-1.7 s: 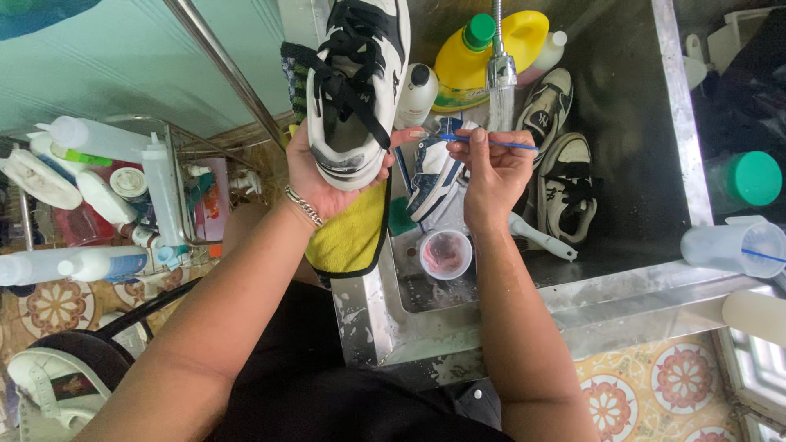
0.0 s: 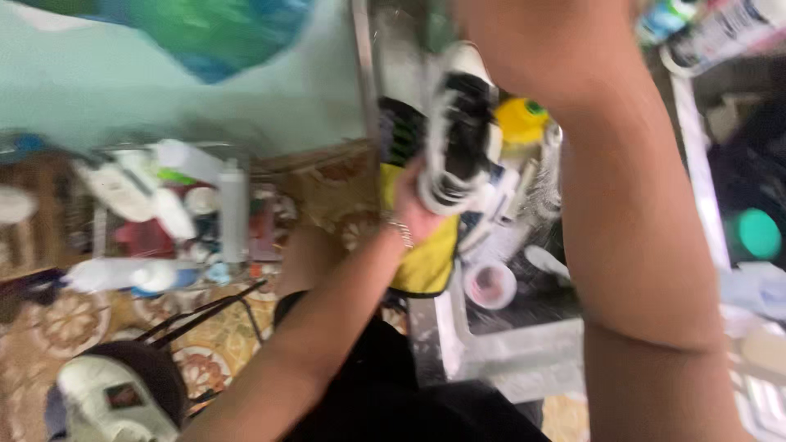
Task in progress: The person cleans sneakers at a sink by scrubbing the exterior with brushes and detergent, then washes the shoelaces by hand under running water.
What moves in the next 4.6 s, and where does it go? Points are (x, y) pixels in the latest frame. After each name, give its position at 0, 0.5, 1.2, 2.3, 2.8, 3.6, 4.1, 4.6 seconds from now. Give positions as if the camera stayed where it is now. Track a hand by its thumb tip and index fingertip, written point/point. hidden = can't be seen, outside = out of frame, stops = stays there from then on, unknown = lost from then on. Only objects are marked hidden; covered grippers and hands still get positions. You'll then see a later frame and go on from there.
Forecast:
left hand: (424, 151)/(455, 143) (421, 152)/(471, 151) (428, 152)/(470, 153) (424, 161)/(456, 151) (422, 157)/(473, 158) (428, 154)/(459, 162) (428, 154)/(466, 160) (425, 148)/(470, 158)
right hand: outside/(483, 13) (440, 208)/(442, 206) (670, 104)/(670, 95) (603, 45)/(597, 61) (509, 204)/(501, 202) (491, 209)/(494, 192) (492, 202)/(491, 190) (509, 193)/(505, 188)

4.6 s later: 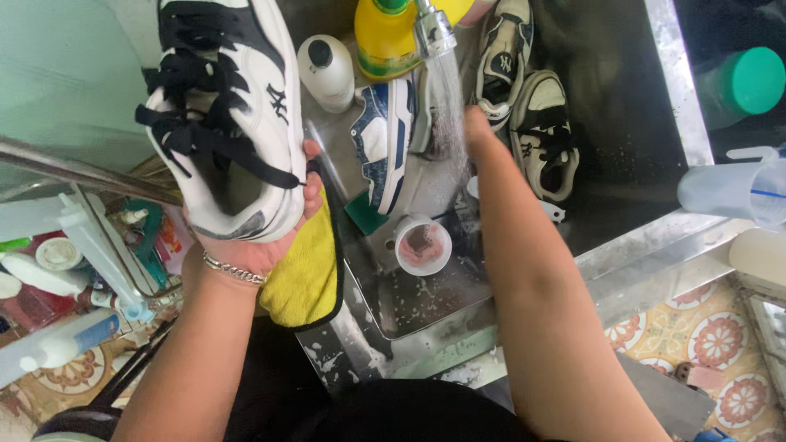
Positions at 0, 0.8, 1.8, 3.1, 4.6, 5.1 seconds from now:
white and black sneaker with black laces: (231, 113) (334, 154) (229, 103) (216, 87) (263, 93) (269, 73)
thin blue paintbrush: hidden hidden hidden (519, 86) (494, 96) (481, 123)
left hand: (187, 155)/(290, 136) (296, 183)/(334, 159) (200, 161)/(235, 129) (176, 142)/(268, 115) (227, 140)/(261, 117) (245, 130)/(277, 117)
right hand: (441, 124)/(437, 118) (509, 96)/(524, 58) outside (503, 97)/(506, 92) (461, 106)/(470, 98) (428, 128)/(454, 112)

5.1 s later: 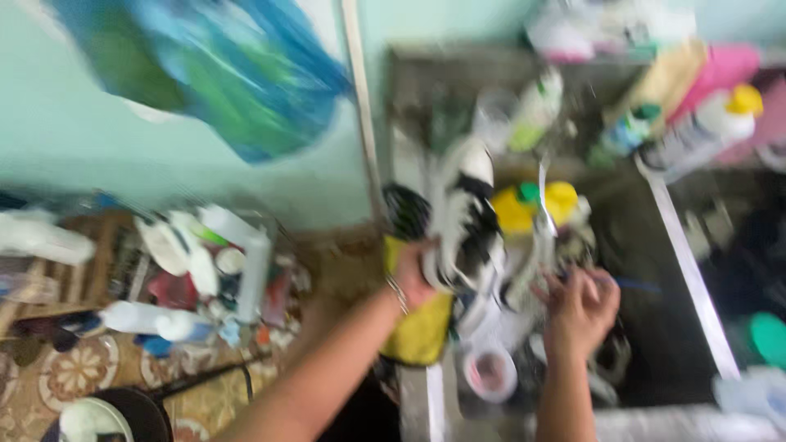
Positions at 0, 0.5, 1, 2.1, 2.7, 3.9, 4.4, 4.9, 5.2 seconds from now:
white and black sneaker with black laces: (467, 215) (479, 197) (438, 286) (470, 230) (480, 214) (457, 236) (458, 233) (476, 229) (480, 227)
thin blue paintbrush: (608, 281) outside (409, 116) outside (328, 19) hidden hidden hidden hidden
grey-handled scrub brush with black bristles: hidden hidden hidden hidden hidden hidden hidden (534, 381) (538, 365)
white-handled scrub brush: (564, 369) (564, 369) (564, 369) (564, 369) (564, 369) (564, 369) (564, 369) (566, 334) (550, 343)
left hand: (436, 237)/(455, 238) (440, 248)/(463, 249) (438, 252)/(463, 253) (442, 244)/(465, 242) (441, 249)/(466, 248) (439, 246)/(476, 247) (438, 240)/(467, 231) (443, 245)/(462, 244) (449, 244)/(470, 245)
right hand: (574, 273)/(590, 271) (331, 2)/outside (407, 123)/(423, 103) outside (306, 27)/(309, 2) (532, 289)/(529, 279) (545, 375)/(552, 369) (541, 393)/(541, 383) (537, 366)/(538, 354)

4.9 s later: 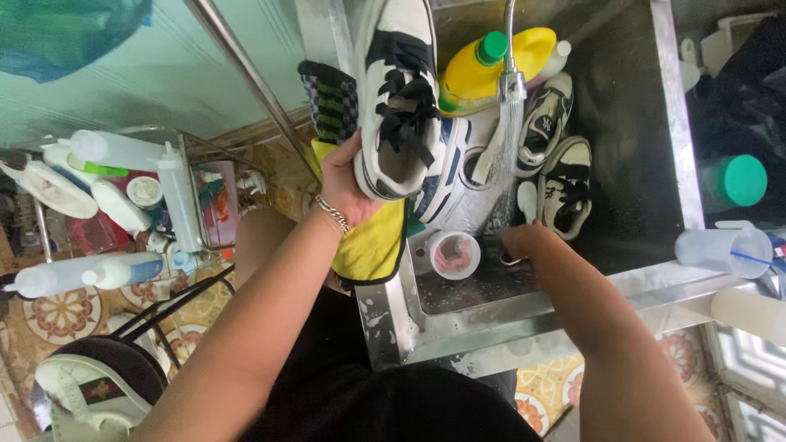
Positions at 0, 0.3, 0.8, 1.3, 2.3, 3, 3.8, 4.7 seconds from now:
white and black sneaker with black laces: (399, 98) (401, 95) (424, 108) (426, 125) (405, 105) (400, 105) (398, 88) (404, 88)
grey-handled scrub brush with black bristles: (501, 249) (501, 237) (480, 187) (482, 66) outside outside outside (403, 151)
white-handled scrub brush: (528, 203) (506, 219) stops
left hand: (359, 131)/(384, 123) (365, 128)/(392, 124) (384, 129)/(414, 128) (386, 132)/(418, 140) (367, 126)/(395, 119) (364, 126)/(393, 117) (367, 123)/(393, 117) (374, 124)/(393, 119)
right hand: (508, 259)/(508, 249) (500, 239)/(501, 226) (442, 190)/(485, 165) (452, 108)/(483, 55) outside outside (471, 7)/outside (419, 162)/(418, 150)

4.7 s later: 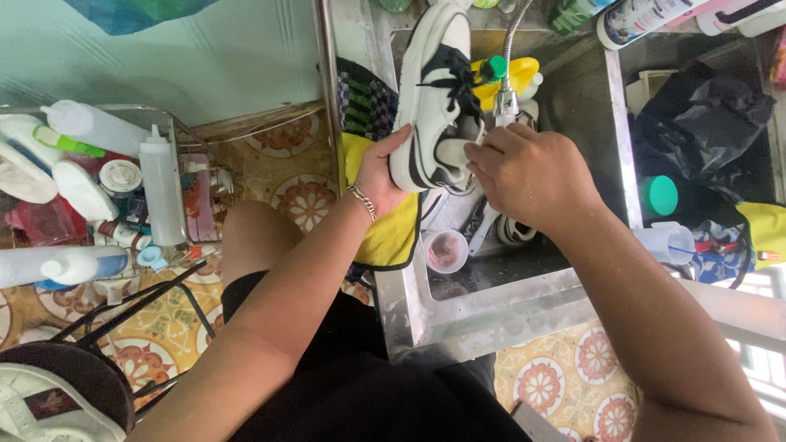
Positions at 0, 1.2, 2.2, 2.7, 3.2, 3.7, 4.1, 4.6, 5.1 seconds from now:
white and black sneaker with black laces: (436, 98) (443, 102) (426, 111) (426, 121) (432, 110) (450, 112) (453, 117) (450, 120) (447, 125)
grey-handled scrub brush with black bristles: (461, 153) (475, 167) (495, 23) outside (522, 146) (496, 161) (474, 184) (464, 185) (525, 217)
left hand: (403, 127)/(421, 124) (413, 135)/(424, 124) (392, 131)/(415, 126) (392, 137)/(412, 134) (400, 133)/(422, 129) (412, 145)/(424, 137) (416, 148)/(426, 135) (413, 145)/(425, 137) (401, 145)/(422, 146)
right hand: (476, 164)/(474, 154) (489, 159)/(492, 173) outside outside (554, 137)/(541, 145) (528, 152)/(520, 165) (502, 182)/(503, 188) (491, 192)/(494, 199) (551, 228)/(550, 223)

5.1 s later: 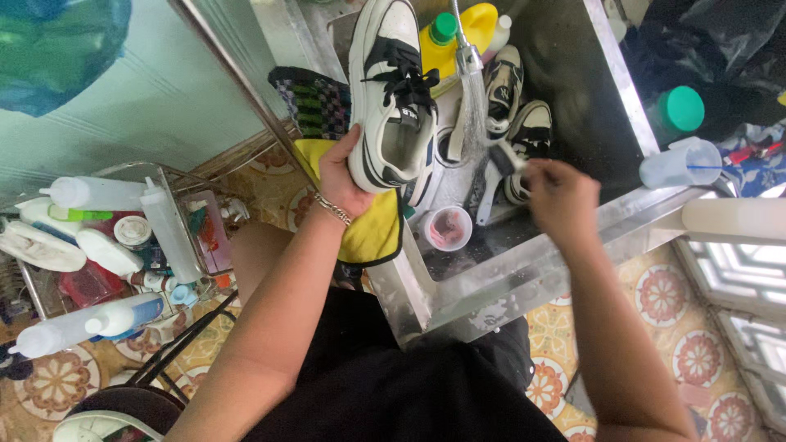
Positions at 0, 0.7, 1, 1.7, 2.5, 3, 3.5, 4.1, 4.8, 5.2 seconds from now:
white and black sneaker with black laces: (392, 93) (415, 123) (423, 127) (466, 130) (594, 25) (595, 13) (610, 43) stops
grey-handled scrub brush with black bristles: (511, 162) (461, 205) (461, 205) (461, 205) (461, 205) (461, 205) (461, 205) (461, 205) hidden hidden
bundle of pink and white shoelaces: (448, 228) (448, 228) (448, 228) (448, 228) (448, 228) (448, 228) (448, 228) (426, 222) (485, 210) (485, 205)
left hand: (354, 127)/(376, 121) (452, 167)/(432, 156) (475, 154)/(415, 155) (474, 152)/(475, 148) (398, 193)/(390, 177) (390, 181)/(388, 169) (388, 179)/(387, 168) (387, 184)/(383, 177) (395, 186)/(392, 179) (459, 179)/(477, 179)
right hand: (530, 166)/(530, 161) (503, 121)/(508, 106) (533, 112)/(539, 97) (496, 169)/(489, 145) (581, 69)/(615, 50) (579, 60)/(655, 26) (534, 99)/(548, 105) (427, 231)/(427, 230) (510, 199)/(507, 194) (517, 185)/(492, 170)

